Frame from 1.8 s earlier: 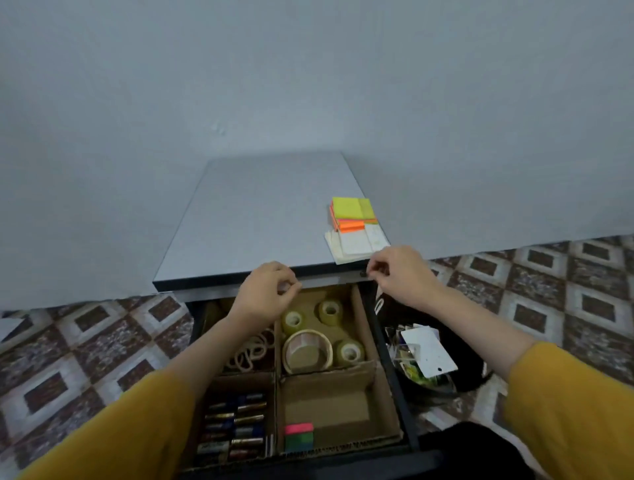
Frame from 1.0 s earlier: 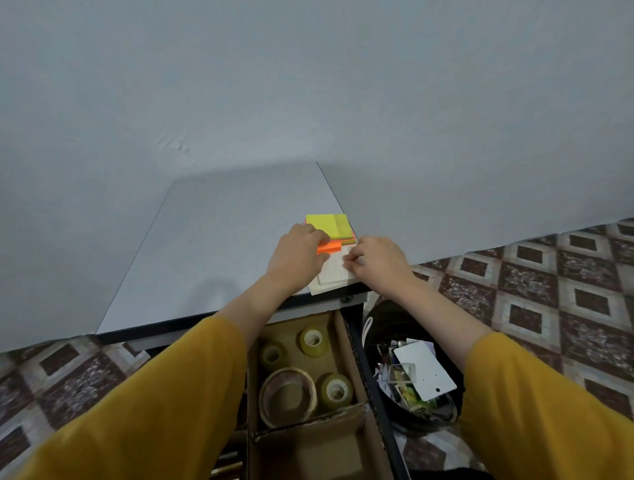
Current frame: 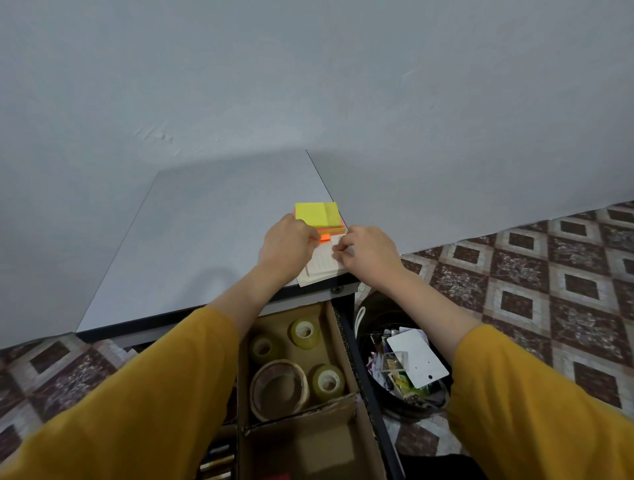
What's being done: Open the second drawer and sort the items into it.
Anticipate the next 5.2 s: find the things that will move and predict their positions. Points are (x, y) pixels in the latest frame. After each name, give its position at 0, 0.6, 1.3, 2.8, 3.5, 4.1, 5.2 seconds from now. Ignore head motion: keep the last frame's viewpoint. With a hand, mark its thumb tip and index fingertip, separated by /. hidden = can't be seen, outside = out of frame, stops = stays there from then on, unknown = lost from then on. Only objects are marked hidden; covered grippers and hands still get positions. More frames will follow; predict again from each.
orange sticky flag strip: (323, 238) (325, 237) (323, 246) (325, 247) (299, 249) (286, 272) (275, 321)
left hand: (318, 235)/(320, 231) (322, 235)/(319, 231) (319, 245)/(318, 237) (326, 251)/(311, 240) (307, 248)/(303, 238) (290, 264)/(292, 262) (275, 324)/(288, 290)
right hand: (334, 245)/(334, 244) (334, 244)/(335, 245) (334, 245)/(334, 245) (337, 247)/(336, 242) (333, 239)/(332, 241) (296, 273)/(296, 271) (283, 327)/(286, 303)

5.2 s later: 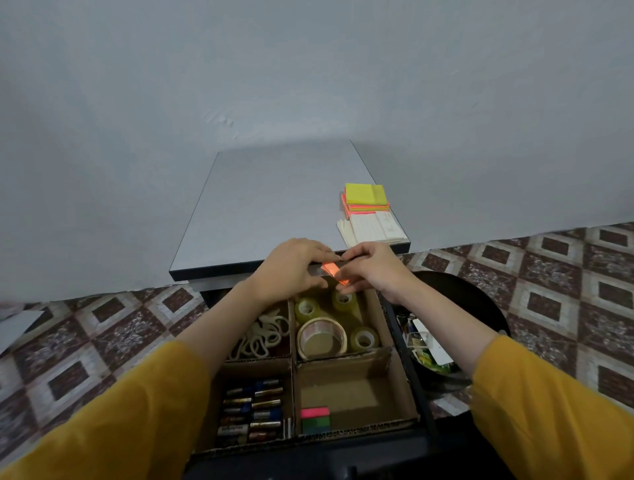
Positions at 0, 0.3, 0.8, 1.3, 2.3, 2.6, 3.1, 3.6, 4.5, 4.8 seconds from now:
orange sticky flag strip: (334, 271) (328, 274) (329, 264) (324, 270) (303, 302) (305, 311) (301, 346) (307, 355) (312, 401) (313, 401)
left hand: (330, 277)/(342, 251) (338, 273)/(337, 274) (333, 267)/(335, 254) (332, 269)/(334, 261) (313, 304)/(311, 300) (307, 310)/(309, 298) (301, 350)/(306, 336) (304, 361)/(309, 346) (296, 347)/(294, 311) (297, 347)/(294, 310)
right hand: (338, 280)/(340, 262) (336, 280)/(336, 269) (344, 263)/(336, 263) (337, 268)/(334, 264) (307, 307)/(309, 303) (313, 312)/(309, 307) (314, 351)/(306, 347) (316, 360)/(310, 355) (323, 398)/(319, 398) (327, 397)/(320, 398)

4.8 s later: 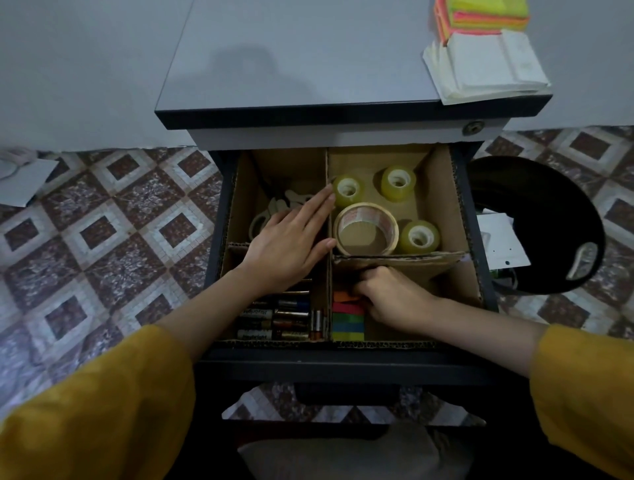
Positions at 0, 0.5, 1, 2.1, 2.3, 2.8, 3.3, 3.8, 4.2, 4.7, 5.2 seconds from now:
right hand: (364, 295)/(354, 294) (347, 302)/(341, 296) (351, 309)/(339, 290) (360, 301)/(352, 292) (375, 297)/(366, 284) (373, 300)/(367, 294) (357, 310)/(358, 294) (365, 304)/(368, 299) (371, 300)/(371, 303) (369, 300)/(368, 302) (367, 299)/(357, 289)

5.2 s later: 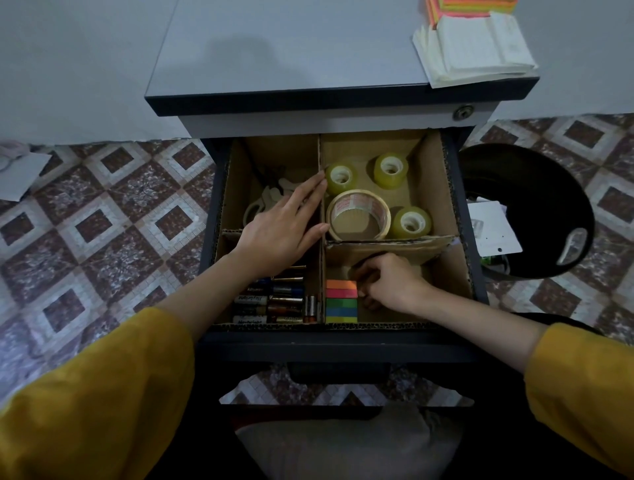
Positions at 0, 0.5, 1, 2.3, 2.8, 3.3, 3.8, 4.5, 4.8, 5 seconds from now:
large white notepad: (432, 63) (432, 63) (432, 63) (414, 66) (443, 83) (404, 163) (424, 296) stops
small white notepad: (483, 44) (483, 44) (483, 44) (449, 66) (481, 68) (494, 156) (411, 197) (396, 200) stops
left hand: (333, 222)/(326, 172) (330, 219)/(328, 172) (383, 145)/(382, 139) (424, 109)/(430, 19) (445, 120)/(456, 36) (388, 215)/(362, 131) (403, 321)/(400, 279) (405, 310)/(397, 283) (400, 301)/(399, 280) (391, 304)/(401, 282)
right hand: (360, 285)/(350, 275) (375, 275)/(364, 273) (504, 173)/(491, 197) (461, 99)/(465, 19) (488, 106)/(515, 48) (494, 185)/(504, 141) (408, 218)/(414, 181) (391, 222)/(395, 186) stops

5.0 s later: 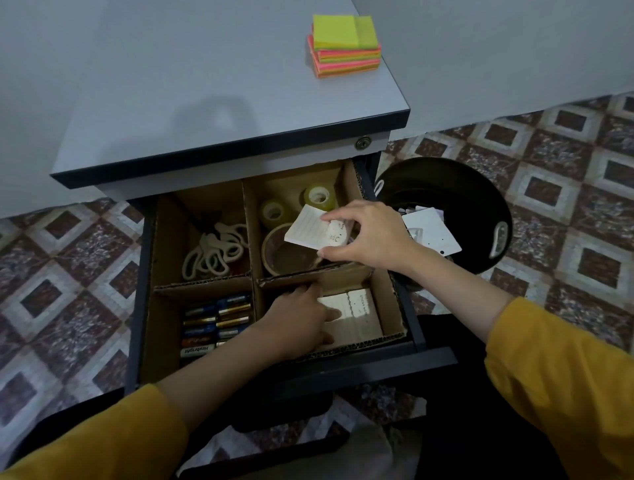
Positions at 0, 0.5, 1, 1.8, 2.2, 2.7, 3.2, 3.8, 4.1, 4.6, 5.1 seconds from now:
large white notepad: (348, 319) (346, 318) (316, 315) stops
small white notepad: (318, 231) (323, 226) (347, 257) (343, 315) (340, 321) (343, 323) (341, 323) (350, 308) stops
yellow sticky note pad: (345, 32) (345, 32) (345, 32) (345, 32) (345, 32) (345, 32) (345, 32) (345, 32) (345, 32) (342, 30) (335, 44)
pink and orange sticky note pad: (348, 54) (348, 54) (348, 54) (348, 54) (348, 54) (348, 54) (348, 54) (348, 54) (348, 54) (341, 52) (331, 66)
yellow and pink sticky note stack: (348, 66) (348, 66) (348, 66) (348, 66) (348, 66) (348, 66) (348, 66) (348, 66) (348, 66) (339, 60) (330, 65)
left hand: (336, 328)/(345, 304) (334, 310)/(347, 296) (257, 267)/(265, 240) (284, 237)/(277, 209) (282, 238)/(276, 212) (281, 238)/(275, 215) (281, 237)/(274, 215) (281, 237)/(277, 220) (270, 128)/(274, 117) (269, 126)/(275, 99) (270, 125)/(278, 96)
right hand: (316, 250)/(319, 215) (319, 248)/(323, 208) (350, 290)/(341, 230) (343, 335)/(327, 304) (346, 309)/(309, 309) (355, 309)/(316, 317) (355, 311)/(316, 317) (337, 281)/(327, 277) (372, 137)/(368, 147) (357, 60)/(349, 8) (338, 74)/(337, 36)

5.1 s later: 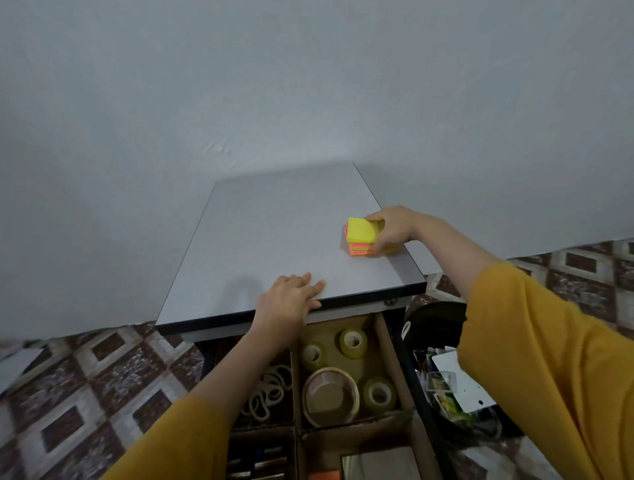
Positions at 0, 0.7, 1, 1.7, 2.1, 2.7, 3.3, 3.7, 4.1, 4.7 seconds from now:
yellow sticky note pad: (365, 231) (367, 259) (368, 260) (368, 242) (319, 255) (310, 321) (323, 357) (326, 368) (333, 397) (385, 470)
pink and orange sticky note pad: (363, 245) (371, 276) (371, 276) (371, 276) (367, 260) (379, 243) (382, 253) (375, 263) (372, 262) (365, 381)
yellow and pink sticky note stack: (364, 252) (369, 286) stops
left hand: (319, 291)/(325, 268) (332, 298)/(322, 263) (368, 286)/(365, 234) (373, 268)/(367, 211) (340, 289)/(316, 238) (327, 361)/(315, 288) (340, 402)/(325, 329) (344, 419)/(329, 340) (352, 442)/(345, 378) outside/(394, 461)
right hand: (368, 251)/(366, 225) (389, 298)/(391, 225) (407, 298)/(406, 233) (401, 300)/(399, 233) (375, 280)/(374, 235) (381, 262)/(392, 230) (378, 270)/(392, 231) (375, 291)/(384, 241) (369, 284)/(370, 245) (365, 401)/(358, 374)

